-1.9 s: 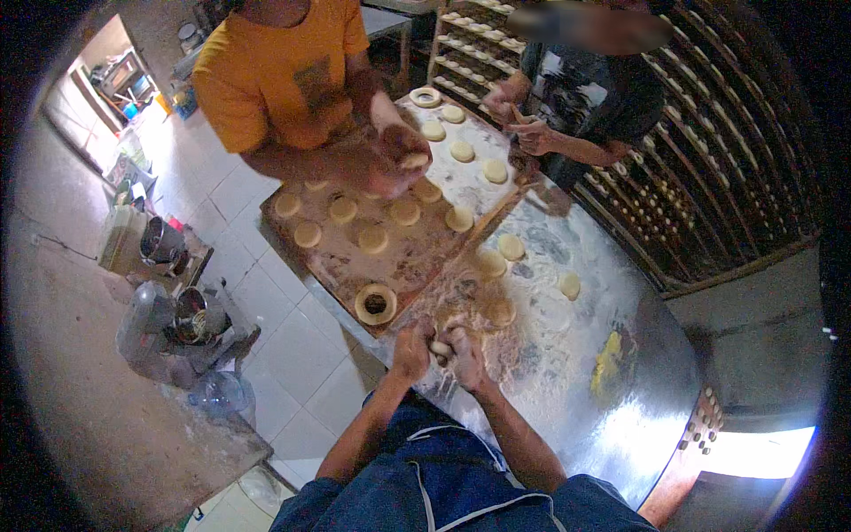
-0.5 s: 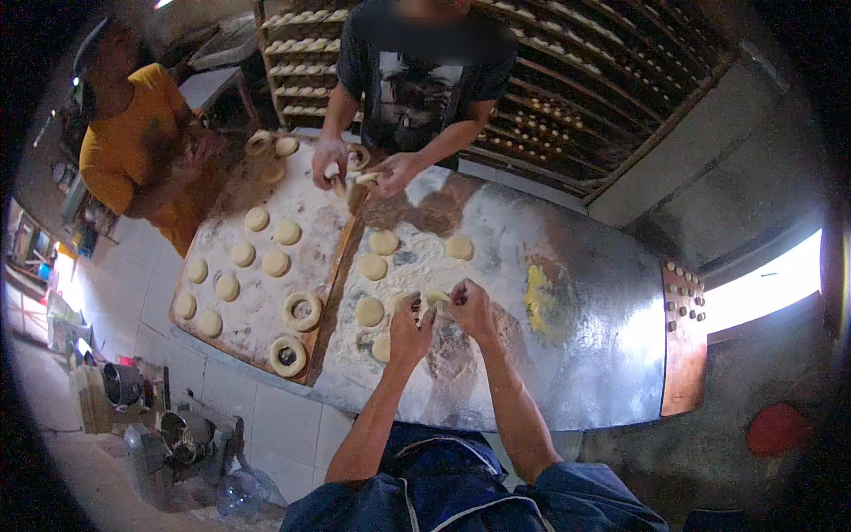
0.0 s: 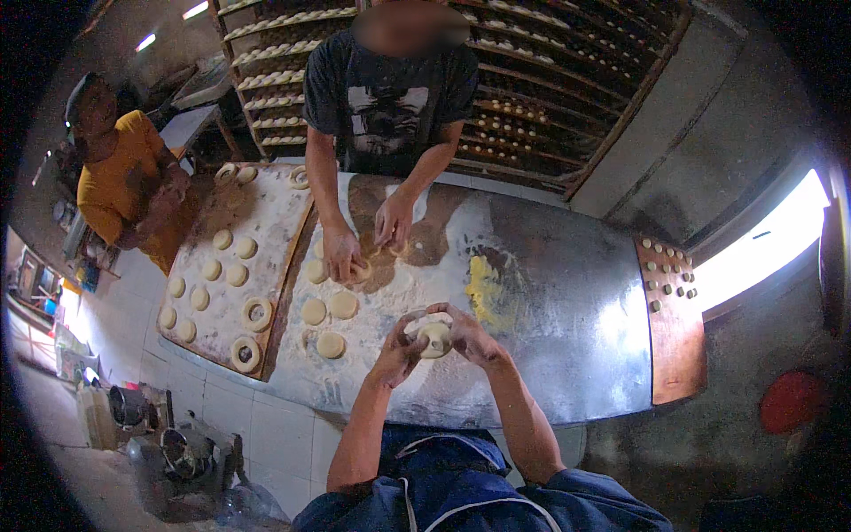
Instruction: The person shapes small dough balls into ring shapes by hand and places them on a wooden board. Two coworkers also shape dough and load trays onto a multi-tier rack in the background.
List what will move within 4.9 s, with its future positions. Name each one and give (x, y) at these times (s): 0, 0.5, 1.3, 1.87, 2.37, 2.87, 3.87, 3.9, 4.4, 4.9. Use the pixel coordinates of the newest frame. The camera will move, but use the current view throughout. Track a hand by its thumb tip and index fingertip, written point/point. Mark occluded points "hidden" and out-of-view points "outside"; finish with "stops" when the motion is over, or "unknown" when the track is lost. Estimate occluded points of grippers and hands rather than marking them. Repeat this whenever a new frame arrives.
pale dough piece: (433, 339) (450, 350) (402, 355) (381, 368) (369, 379) (308, 380) (218, 352) (217, 342) stops
pale dough piece: hidden hidden hidden hidden hidden hidden (262, 298) (282, 297) (385, 302) (425, 334)
left hand: (431, 341)/(428, 316) (436, 332)/(437, 335) (387, 339)/(388, 347) (362, 351)/(368, 352) (353, 359)/(364, 368) (283, 370)/(295, 374) (212, 333)/(201, 333) (226, 332)/(216, 330) (389, 313)/(386, 301) (421, 343)/(420, 318)
right hand: (445, 323)/(432, 311) (455, 322)/(444, 342) (405, 343)/(398, 346) (388, 368)/(385, 359) (352, 375)/(363, 374) (297, 363)/(306, 379) (270, 311)/(277, 297) (291, 310)/(298, 296) (403, 312)/(414, 298) (442, 316)/(432, 316)

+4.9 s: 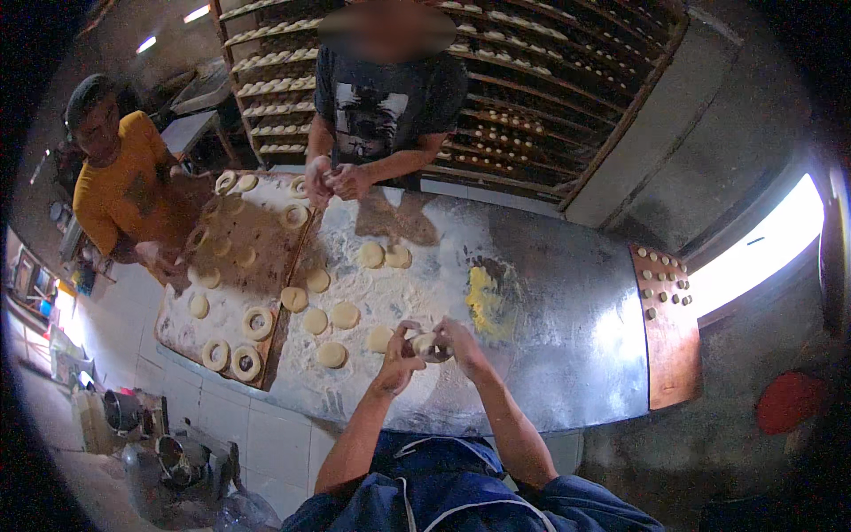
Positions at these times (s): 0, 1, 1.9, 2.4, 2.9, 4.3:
pale dough piece: (428, 344) (432, 362) (277, 291) (272, 287) stops
pale dough piece: (318, 281) (318, 281) (317, 283) (317, 284) (344, 320) (416, 361)
left hand: (423, 353)/(422, 329) (406, 341)/(418, 357) (251, 289)/(264, 301) (271, 285)/(263, 283) (350, 323)/(349, 313) (416, 345)/(408, 353)
right hand: (443, 326)/(433, 327) (441, 348)/(434, 362) (280, 301)/(285, 285) (322, 284)/(329, 271) (355, 331)/(357, 296) (416, 358)/(419, 355)

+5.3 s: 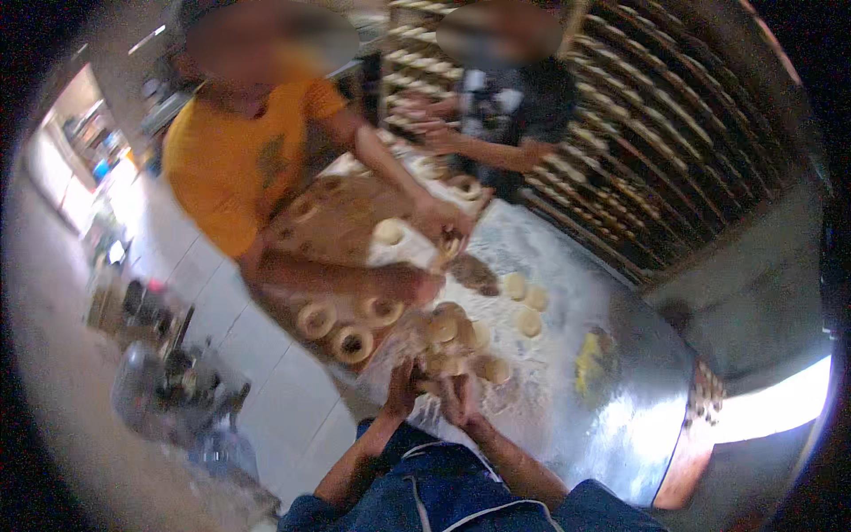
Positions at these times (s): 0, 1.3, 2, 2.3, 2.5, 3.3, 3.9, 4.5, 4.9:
pale dough piece: (429, 386) (335, 290) stops
pale dough piece: (473, 335) (471, 312) (487, 345) (540, 395) (539, 397) (549, 423) (541, 430) (465, 394) (396, 332)
left hand: (419, 372)/(424, 366) (330, 282)/(319, 275) (481, 345)/(474, 333) (530, 396)/(527, 369) (529, 400)/(530, 382) (551, 407)/(539, 416) (549, 417)/(532, 417) (453, 366)/(452, 386) (370, 305)/(378, 319)
right hand: (439, 374)/(427, 370) (458, 318)/(465, 305) (486, 355)/(503, 322) (549, 374)/(534, 364) (555, 371)/(535, 377) (553, 406)/(536, 418) (552, 418)/(537, 432) (487, 377)/(467, 398) (403, 313)/(392, 334)

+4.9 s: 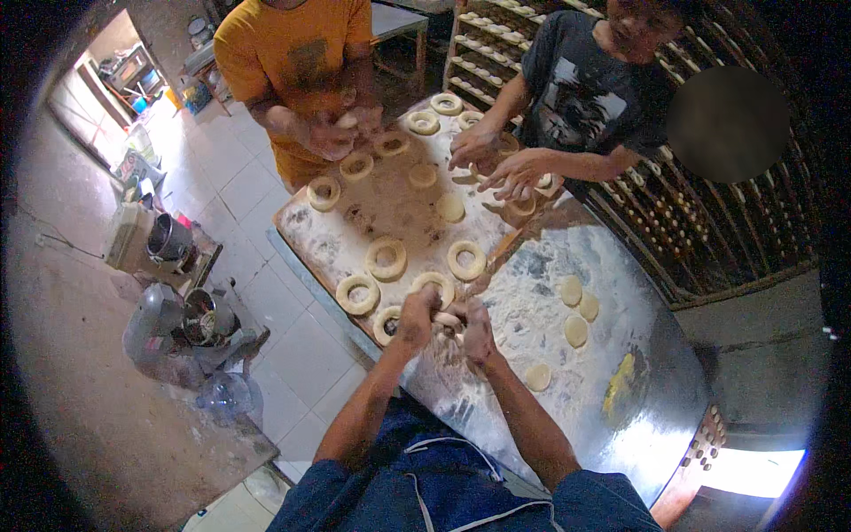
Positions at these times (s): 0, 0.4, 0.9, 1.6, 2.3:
pale dough piece: (448, 321) (409, 231) (421, 228) stops
pale dough piece: (451, 209) (451, 209) (456, 222) (543, 367) (565, 428)
left hand: (426, 286)/(431, 302) (393, 220)/(384, 216) (418, 246)/(406, 239) (534, 368)/(534, 359) (553, 425)/(552, 412)
right hand: (461, 303)/(442, 321) (434, 226)/(454, 211) (454, 226)/(464, 213) (542, 373)/(559, 354) (574, 414)/(561, 416)

